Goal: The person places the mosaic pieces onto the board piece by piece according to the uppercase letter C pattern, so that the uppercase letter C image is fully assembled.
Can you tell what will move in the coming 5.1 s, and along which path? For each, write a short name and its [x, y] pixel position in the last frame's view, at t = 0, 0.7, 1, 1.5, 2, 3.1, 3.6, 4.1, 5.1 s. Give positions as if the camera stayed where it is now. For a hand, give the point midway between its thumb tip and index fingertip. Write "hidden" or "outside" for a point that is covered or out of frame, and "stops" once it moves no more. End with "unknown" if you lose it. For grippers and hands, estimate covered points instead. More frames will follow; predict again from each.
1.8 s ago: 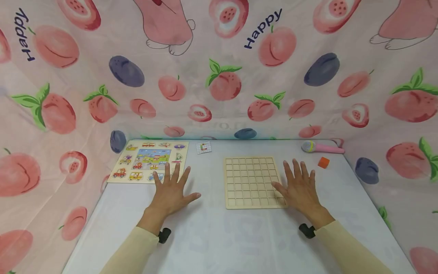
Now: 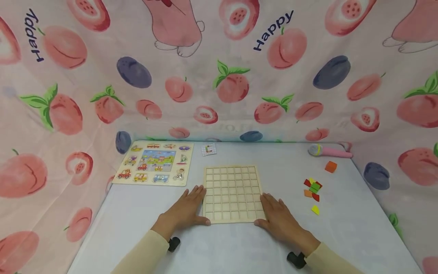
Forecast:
yellow mosaic piece: [315, 210] [315, 210] [315, 210] [315, 210] [309, 204] [303, 205] [302, 204] [302, 204] [303, 200]
right hand: [259, 208] [260, 207] [284, 198] [320, 205] [311, 204] [306, 206] [306, 205] [304, 203] [305, 199]

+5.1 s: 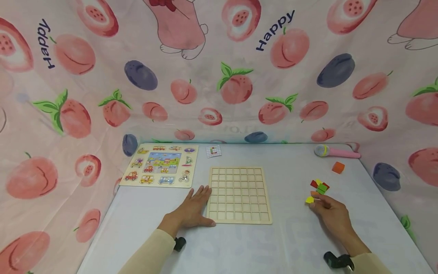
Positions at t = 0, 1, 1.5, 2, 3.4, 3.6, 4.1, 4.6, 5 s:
yellow mosaic piece: [309, 200] [252, 171] [236, 170] [232, 176] stops
right hand: [312, 199] [254, 169] [239, 169] [234, 174] [234, 177] [234, 177] [234, 175] [250, 169] [284, 170]

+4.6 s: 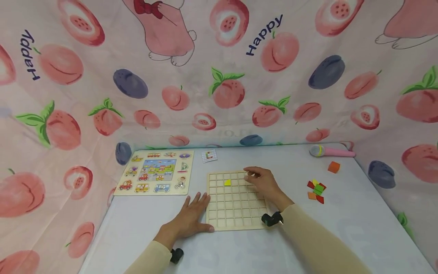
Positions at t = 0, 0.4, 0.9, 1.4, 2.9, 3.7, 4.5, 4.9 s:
red square mosaic piece: [323, 186] [323, 186] [323, 186] [323, 186] [321, 191] [323, 189] [303, 179] [280, 174]
right hand: [246, 173] [280, 172] [320, 177] [330, 184] [324, 192] [325, 189] [306, 178] [283, 173]

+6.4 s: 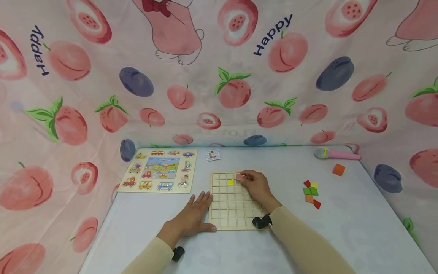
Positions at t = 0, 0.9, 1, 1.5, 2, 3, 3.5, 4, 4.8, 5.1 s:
right hand: [241, 177] [240, 181] [240, 181] [241, 180] [247, 172] [295, 166] [318, 177] [317, 183] [326, 186] [323, 184]

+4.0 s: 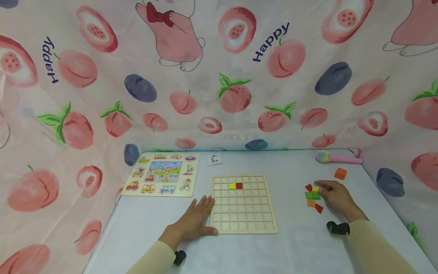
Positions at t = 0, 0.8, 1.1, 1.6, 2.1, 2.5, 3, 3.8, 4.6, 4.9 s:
yellow mosaic piece: [315, 188] [323, 188] [322, 188] [322, 187] [324, 183] [310, 178] [287, 175] [252, 180] [245, 185] [245, 185]
right hand: [318, 187] [327, 190] [325, 188] [326, 187] [327, 184] [313, 179] [289, 175] [253, 179] [247, 185] [247, 186]

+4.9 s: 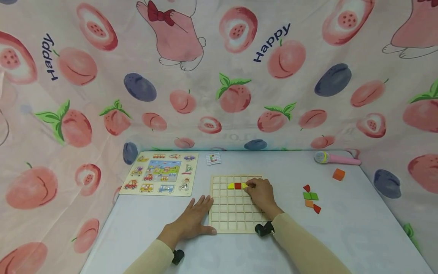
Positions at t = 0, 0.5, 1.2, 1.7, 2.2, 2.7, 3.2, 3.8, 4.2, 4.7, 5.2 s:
green square mosaic piece: [314, 196] [314, 196] [314, 196] [314, 196] [314, 196] [314, 196] [314, 196] [314, 196] [314, 194] [316, 191] [314, 186]
right hand: [246, 186] [247, 182] [250, 179] [265, 180] [292, 183] [318, 190] [317, 194] [316, 195] [317, 194] [318, 191] [317, 187]

